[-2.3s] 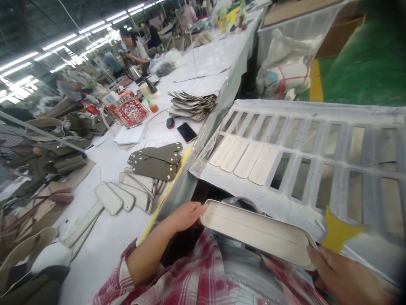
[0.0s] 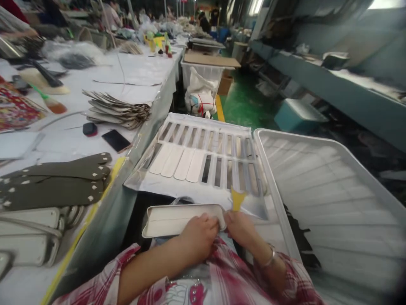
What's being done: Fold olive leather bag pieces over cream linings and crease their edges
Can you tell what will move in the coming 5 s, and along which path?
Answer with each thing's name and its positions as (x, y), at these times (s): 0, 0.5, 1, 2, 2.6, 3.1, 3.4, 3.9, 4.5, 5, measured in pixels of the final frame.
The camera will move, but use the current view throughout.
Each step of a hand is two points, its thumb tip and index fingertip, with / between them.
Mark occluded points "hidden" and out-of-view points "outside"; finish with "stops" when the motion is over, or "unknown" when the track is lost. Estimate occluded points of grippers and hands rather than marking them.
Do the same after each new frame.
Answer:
olive leather piece with cream lining: (184, 220) (183, 219) (181, 216) (183, 215) (188, 222) (193, 229) (193, 225) (188, 221) (182, 219) (182, 218)
left hand: (218, 246)/(218, 227) (219, 244)/(218, 228) (221, 244)/(218, 226) (148, 215)/(155, 202) (202, 206)/(210, 206) unknown
right hand: (226, 215)/(225, 224) (224, 209)/(227, 222) (216, 212)/(223, 216) (214, 212)/(227, 219) (216, 204)/(214, 208) (219, 213)/(222, 216) (213, 207)/(215, 209) (199, 204)/(191, 207) (176, 204)/(168, 206) (150, 208)/(150, 212)

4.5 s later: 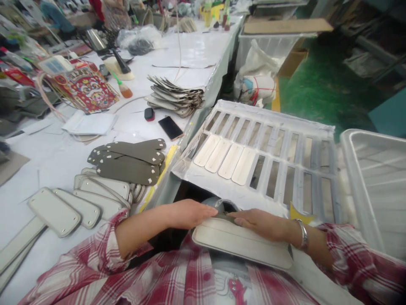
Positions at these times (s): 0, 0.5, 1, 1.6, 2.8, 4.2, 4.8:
olive leather piece with cream lining: (241, 241) (241, 239) (250, 245) (242, 243) (241, 235) (235, 235) (237, 234)
left hand: (203, 220)/(217, 217) (198, 224)/(209, 213) (238, 247)/(244, 227) (278, 275)/(273, 277) (259, 257)/(255, 257) (201, 238)/(202, 239) (192, 234)/(196, 226)
right hand: (236, 221)/(222, 217) (207, 216)/(202, 216) (279, 234)/(266, 222) (298, 282)/(291, 280) (269, 257)/(263, 269) (215, 237)/(208, 252) (198, 232)/(190, 251)

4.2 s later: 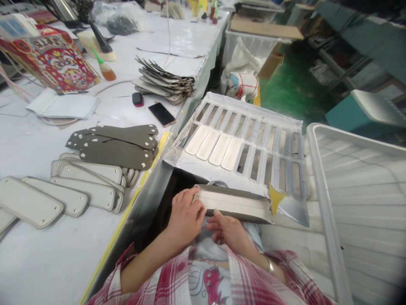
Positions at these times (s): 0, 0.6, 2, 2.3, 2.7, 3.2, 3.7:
olive leather piece with cream lining: (232, 203) (234, 202) (245, 212) (242, 207) stops
yellow forked creasing tool: (275, 199) (275, 199) (295, 195) (291, 201) (284, 214) (276, 209) (274, 207)
left hand: (202, 208)/(203, 210) (194, 206)/(197, 199) (293, 202)/(284, 215) (287, 208)/(282, 213) (277, 186)/(278, 213) (268, 181)/(278, 212) (266, 187)/(275, 205)
right hand: (214, 208)/(208, 221) (199, 205)/(193, 221) (298, 203)/(297, 202) unknown

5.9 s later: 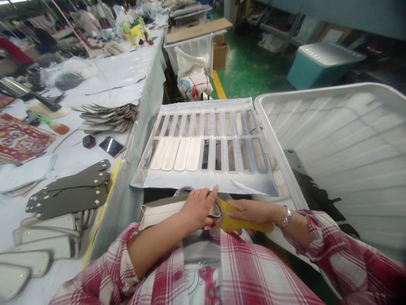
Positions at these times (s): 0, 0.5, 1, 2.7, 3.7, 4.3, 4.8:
olive leather piece with cream lining: (174, 212) (173, 209) (166, 208) (170, 213) hidden (180, 208) (179, 206)
yellow forked creasing tool: (236, 219) (230, 215) hidden (212, 175) (144, 196) (144, 200) (151, 200)
left hand: (214, 219)/(218, 187) (211, 215)/(218, 186) (198, 218)/(211, 189) (208, 223)/(207, 195) unknown
right hand: (229, 215)/(227, 216) (220, 210)/(223, 216) unknown

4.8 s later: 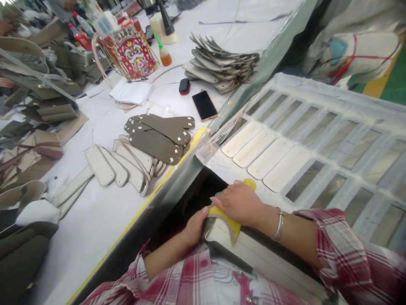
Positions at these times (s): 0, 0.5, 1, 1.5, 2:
olive leather piece with cream lining: (266, 258) (262, 267) (259, 275) (259, 272) (271, 270)
yellow forked creasing tool: (231, 216) (285, 248) (214, 302) (189, 258) (204, 252)
left hand: (206, 207)/(217, 208) (203, 203)/(217, 207) (196, 210)/(219, 209) (188, 207)/(216, 209) (207, 210)/(224, 209)
right hand: (213, 200)/(224, 205) (272, 232)/(280, 244) (213, 284)/(214, 281) (190, 257)/(184, 264) (203, 253)/(197, 267)

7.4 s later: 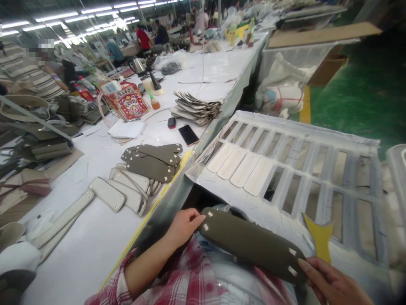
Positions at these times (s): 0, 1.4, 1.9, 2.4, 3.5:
left hand: (204, 215)/(199, 224) (293, 295)/(300, 247) (290, 284)/(300, 250) (291, 287)/(299, 250) (297, 296)/(302, 270)
right hand: (298, 259)/(304, 277) (310, 267)/(315, 281) (310, 267)/(313, 278) (311, 270)/(315, 282) (302, 265)/(308, 266)

